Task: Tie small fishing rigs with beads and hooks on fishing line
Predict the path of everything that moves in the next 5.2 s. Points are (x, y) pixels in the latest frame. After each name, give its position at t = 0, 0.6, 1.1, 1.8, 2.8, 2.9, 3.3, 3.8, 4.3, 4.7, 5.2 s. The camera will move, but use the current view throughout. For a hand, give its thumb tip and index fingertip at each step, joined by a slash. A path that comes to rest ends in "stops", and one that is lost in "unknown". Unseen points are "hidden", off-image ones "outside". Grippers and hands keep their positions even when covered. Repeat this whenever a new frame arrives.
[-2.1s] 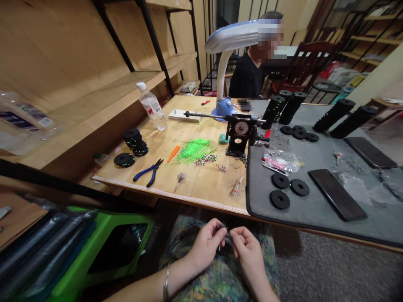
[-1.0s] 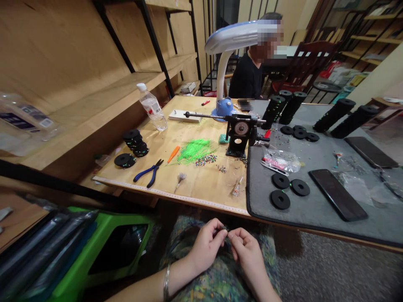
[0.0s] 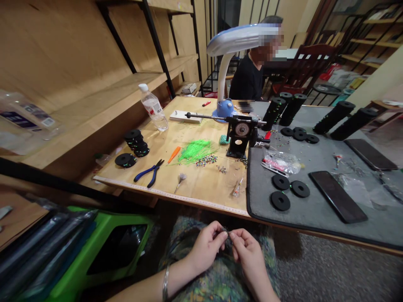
small bundle of bead stoppers on a wire threader: (225, 234) (224, 234) (225, 235) (225, 235) (221, 241) (221, 240) (220, 237) (220, 239) (219, 230) (209, 217) (213, 187)
left hand: (230, 231)/(225, 238) (228, 232)/(225, 237) (226, 234)/(224, 240) (229, 234)/(227, 238) (237, 261)/(230, 240) (234, 252)/(229, 239) (226, 244)/(227, 244) (229, 241)/(228, 243) (225, 234)/(225, 232) (216, 218)/(217, 220) (212, 193)/(220, 182)
right hand: (231, 231)/(230, 239) (227, 232)/(230, 245) (229, 232)/(228, 237) (231, 232)/(231, 240) (236, 233)/(236, 239) (235, 233)/(235, 240) (235, 233)/(234, 240) (233, 233)/(231, 240) (228, 241)/(232, 249) (232, 240)/(235, 247) (237, 233)/(236, 238)

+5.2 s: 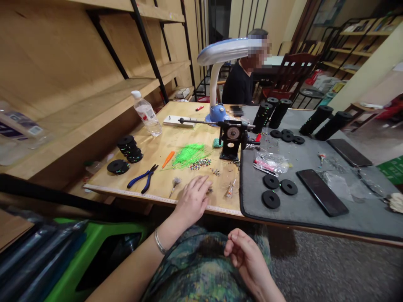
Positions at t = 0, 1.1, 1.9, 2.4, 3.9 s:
small bundle of bead stoppers on a wire threader: (207, 190) (205, 189) (207, 189) (215, 221) (216, 244)
left hand: (206, 195)/(214, 184) (221, 221)/(217, 227) (205, 192)/(210, 185) (218, 221)/(215, 221) (221, 237)/(217, 239)
right hand: (230, 233)/(230, 238) (227, 233)/(222, 232) (227, 228)/(228, 238) (229, 228)/(229, 237) (221, 234)/(223, 243)

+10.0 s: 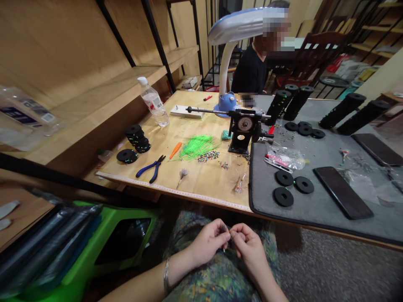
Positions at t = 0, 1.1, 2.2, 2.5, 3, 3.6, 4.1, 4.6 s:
small bundle of bead stoppers on a wire threader: (225, 237) (225, 237) (222, 236) (220, 236) (220, 235) (218, 228) (213, 189) (214, 185)
left hand: (234, 233)/(227, 236) (232, 237)/(229, 236) (227, 243)/(229, 241) (225, 243)/(228, 242) (228, 238)/(229, 239) (226, 231)/(227, 234) (214, 190)/(217, 191) (236, 222)/(234, 220)
right hand: (229, 230)/(231, 235) (237, 226)/(237, 232) (235, 229)/(236, 236) (233, 229)/(235, 236) (232, 233)/(231, 237) (234, 242)/(235, 247) (238, 234)/(239, 244) (238, 228)/(238, 237)

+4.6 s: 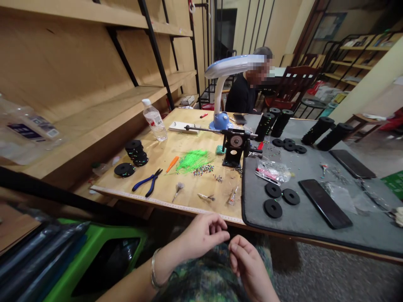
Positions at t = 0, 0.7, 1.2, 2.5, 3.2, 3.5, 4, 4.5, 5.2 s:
left hand: (228, 233)/(226, 232) (227, 232)/(220, 239) (216, 228)/(215, 236) (242, 168)/(239, 164) (221, 226)/(218, 230) (220, 227)/(218, 224) (222, 229)/(221, 222) (223, 231)/(223, 222) (223, 230)/(224, 221)
right hand: (231, 240)/(230, 250) (229, 236)/(220, 231) (217, 235)/(220, 242) (244, 236)/(242, 243) (229, 242)/(230, 253) (223, 240)/(223, 250) (221, 241)/(227, 252) stops

